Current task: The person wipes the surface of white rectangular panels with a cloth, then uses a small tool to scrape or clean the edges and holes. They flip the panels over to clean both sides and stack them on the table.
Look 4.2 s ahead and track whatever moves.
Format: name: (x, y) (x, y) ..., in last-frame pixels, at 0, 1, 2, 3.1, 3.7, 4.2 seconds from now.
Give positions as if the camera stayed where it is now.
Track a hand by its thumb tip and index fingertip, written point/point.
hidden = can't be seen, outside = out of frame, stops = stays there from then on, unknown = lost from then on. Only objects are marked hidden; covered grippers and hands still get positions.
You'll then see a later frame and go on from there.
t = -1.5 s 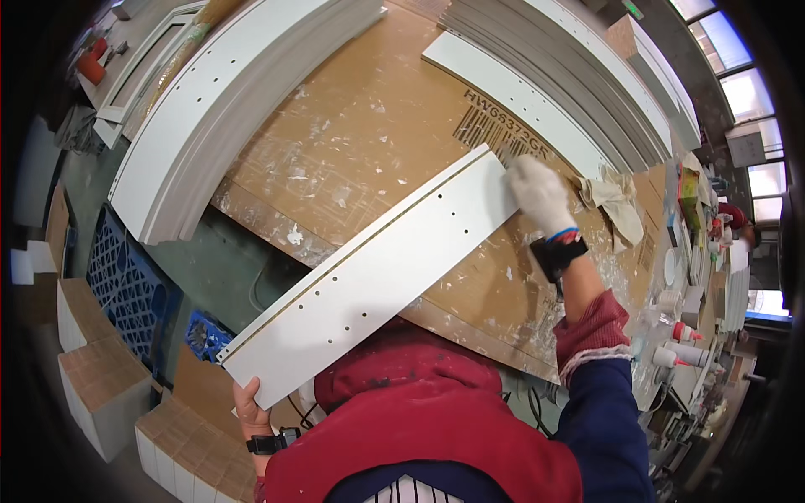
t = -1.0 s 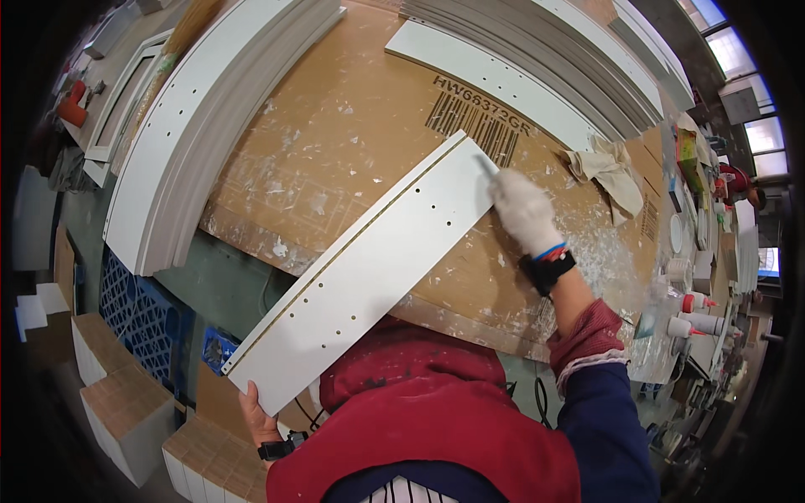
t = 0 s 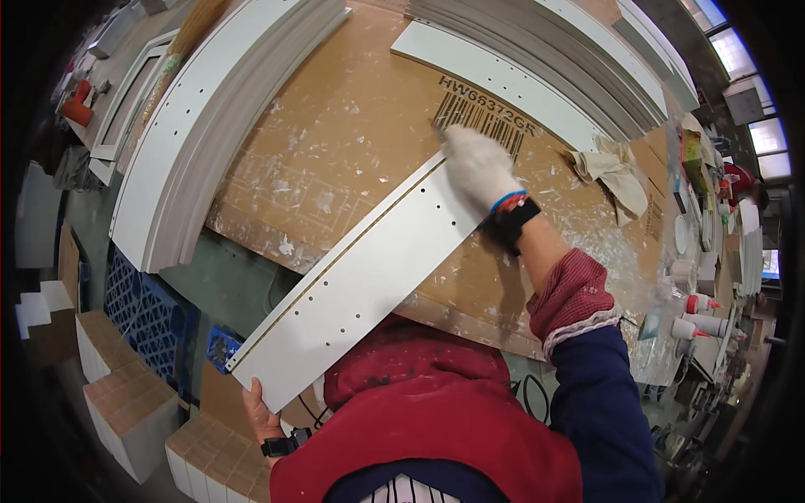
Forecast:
white rectangular panel: (361, 267) (383, 239) (376, 249) (367, 244) stops
thin metal blade: (439, 131) hidden (289, 368) (475, 290) stops
small blue block: hidden (566, 268) (566, 268) (566, 268) (563, 243) (535, 168)
left hand: (252, 377)/(255, 361) (246, 347)/(275, 319) (262, 337)/(293, 312) (261, 368)/(263, 352) (258, 369)/(263, 362) (258, 370)/(262, 363)
right hand: (451, 145)/(455, 143) (356, 356)/(350, 351) (320, 377)/(318, 372) (557, 264)/(575, 251) (560, 250)/(565, 240) (529, 169)/(535, 154)

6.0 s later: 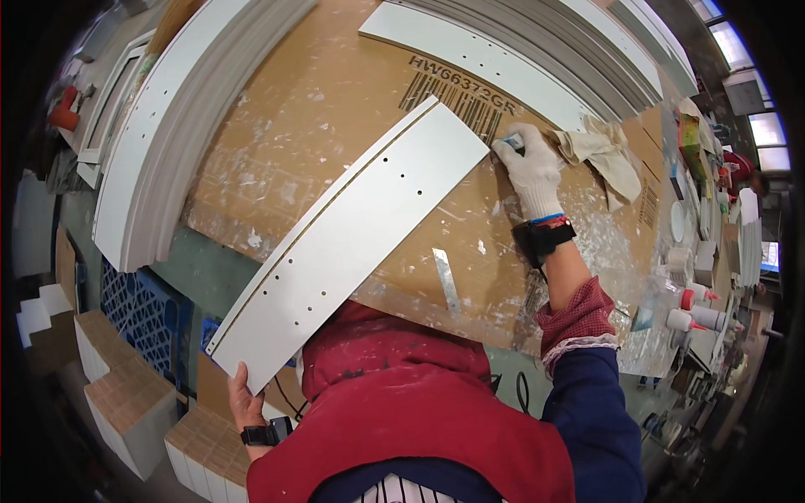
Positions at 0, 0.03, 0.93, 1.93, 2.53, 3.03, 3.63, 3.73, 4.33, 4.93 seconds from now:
white rectangular panel: (348, 231) (349, 232) (353, 239) (311, 272) (299, 301) (293, 299) (302, 301) (300, 300) (301, 296) (305, 279)
small blue block: (512, 142) (515, 143) (459, 78) (231, 281) (220, 324) (205, 312) (220, 325) (209, 320) (216, 294) (399, 195)
left hand: (239, 362)/(243, 353) (239, 362)/(243, 353) (241, 358)/(242, 346) (272, 334)/(279, 316) (272, 331)/(274, 312) (273, 329)/(278, 312) (273, 328)/(278, 311) (274, 326)/(279, 310) (230, 335)/(271, 313) (264, 350)/(230, 332)
right hand: (495, 148)/(509, 139) (498, 147)/(512, 138) (448, 88)/(459, 75) (234, 291)/(214, 271) (214, 324)/(198, 326) (208, 319)/(192, 318) (213, 325)/(201, 329) (209, 324)/(195, 326) (217, 308)/(199, 293) (391, 210)/(387, 182)

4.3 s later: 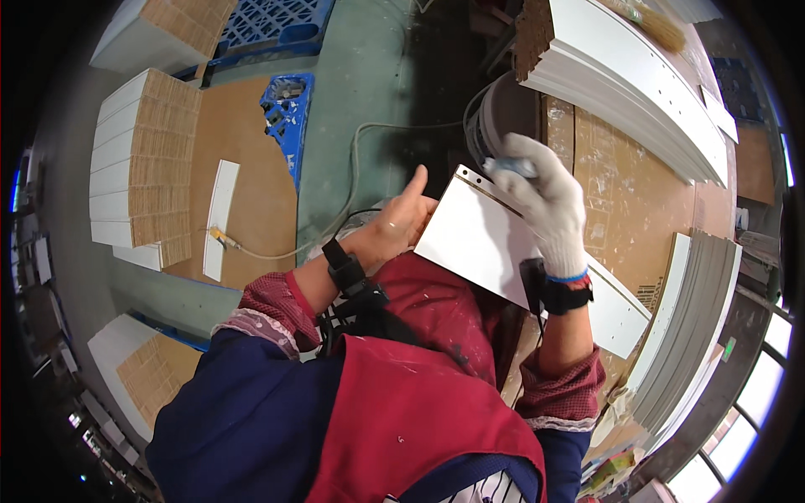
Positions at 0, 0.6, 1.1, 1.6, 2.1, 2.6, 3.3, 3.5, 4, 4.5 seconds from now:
white rectangular panel: (522, 267) (543, 270) (565, 282) (531, 239) (521, 231) (523, 247) (529, 244) (532, 238) (494, 235) (492, 234)
thin metal blade: (545, 370) (545, 370) (545, 370) (545, 370) (545, 370) (544, 365) (574, 329) (554, 241) (649, 282) (640, 291)
small blue block: (508, 167) (599, 315) (629, 374) (612, 371) (612, 354) stops
left hand: (422, 167)/(465, 216) (414, 215)/(450, 180) (431, 236)/(453, 222) (372, 195)/(382, 177) (367, 177)/(378, 176) (367, 159)/(397, 179) (387, 206)/(397, 187) (369, 195)/(380, 177) (329, 185)/(338, 169) (326, 180)/(336, 166)
right hand: (505, 178)/(511, 146) (597, 319)/(607, 305) (632, 381)/(640, 368) (619, 373)/(621, 368) (621, 357)/(630, 361) (522, 366)/(553, 365) (561, 336)/(563, 329) (541, 265)/(544, 255) (640, 289)/(639, 288) (639, 292)/(636, 289)

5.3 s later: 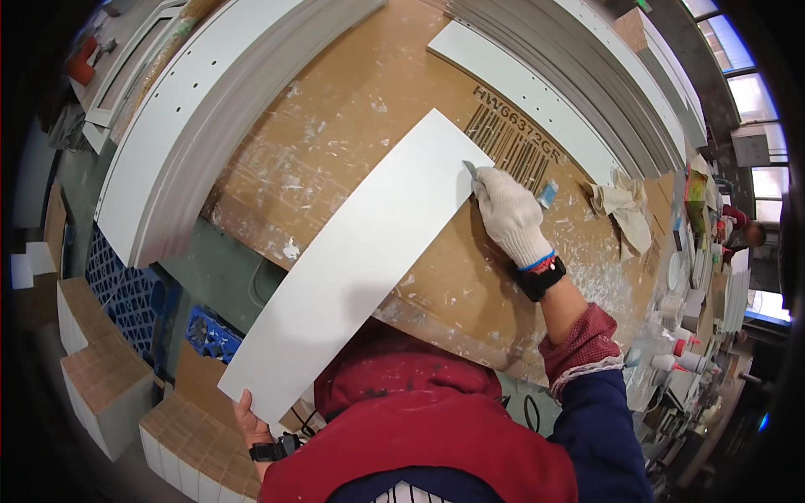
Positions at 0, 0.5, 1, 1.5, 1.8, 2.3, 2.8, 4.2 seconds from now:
white rectangular panel: (356, 258) (351, 255) (352, 256) (351, 256) (351, 255) (351, 253) (352, 262) (309, 306)
thin metal blade: (472, 170) (489, 160) (491, 163) (437, 189) (505, 136) hidden hidden (255, 361)
left hand: (245, 391)/(243, 372) (244, 394)/(243, 375) (244, 394)/(243, 375) (242, 393)/(240, 373) (243, 391)/(241, 371) (243, 389)/(241, 370) (259, 371)/(256, 352) (244, 335)/(263, 330)
right hand: (481, 185)/(482, 178) (492, 173)/(494, 168) (492, 171)/(496, 169) (463, 199)/(461, 197) (509, 151)/(505, 145) (459, 134)/(457, 129) (465, 103)/(471, 100) (273, 371)/(260, 362)

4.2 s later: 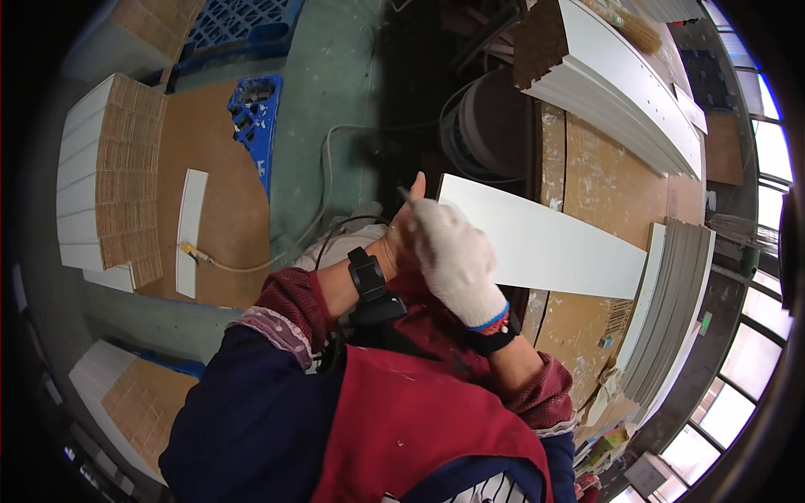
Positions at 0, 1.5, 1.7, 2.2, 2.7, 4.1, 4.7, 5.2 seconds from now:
white rectangular panel: (543, 248) (544, 244) (554, 247) (539, 246) (547, 234) (547, 244) (542, 233) (537, 230)
thin metal blade: (406, 197) (437, 220) (456, 245) (499, 300) (537, 371) stops
clear plastic bottle with red cap: (566, 468) (566, 468) (566, 468) (566, 468) (566, 468) (549, 268) (583, 429) (593, 436)
left hand: (421, 171)/(467, 201) (436, 174)/(478, 188) (436, 172)/(480, 186) (423, 173)/(471, 195) (403, 231)/(419, 202) (449, 258)/(463, 227) (415, 225)/(425, 200) (406, 229)/(415, 210)
right hand: (429, 231)/(432, 210) (467, 242)/(447, 216) (485, 225)/(471, 194) (516, 320)/(512, 302) (545, 403)/(551, 403) (550, 287)/(574, 247) (578, 419)/(590, 425) (604, 394)/(620, 408)

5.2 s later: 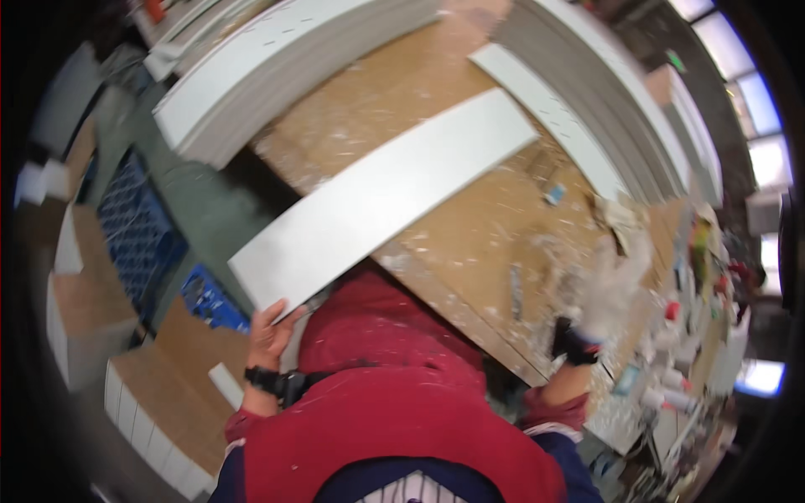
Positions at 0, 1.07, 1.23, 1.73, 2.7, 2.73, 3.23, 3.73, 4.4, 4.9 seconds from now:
white rectangular panel: (384, 195) (358, 206) (356, 207) (355, 207) (315, 246) (314, 243) (356, 212) (419, 184) (361, 233) (366, 222)
cream cloth: (619, 219) (303, 231) (282, 219) (281, 224) (326, 169) (336, 159) (306, 247) (351, 231) (390, 193) (491, 114)
left hand: (281, 304)/(282, 284) (306, 296)/(306, 267) (307, 296)/(306, 266) (317, 294)/(312, 265) (311, 292)/(314, 264) (309, 291)/(312, 262) (245, 284)/(282, 256) (276, 288)/(282, 269) (241, 318)/(244, 300) (246, 316)/(246, 298)
right hand: (616, 247)/(649, 241) (307, 281)/(267, 264) (283, 277)/(248, 258) (295, 290)/(252, 269) (302, 209)/(281, 194) (308, 183)/(293, 172) (298, 295)/(279, 282) (348, 280)/(319, 238) (387, 225)/(376, 210) (455, 126)/(452, 117)

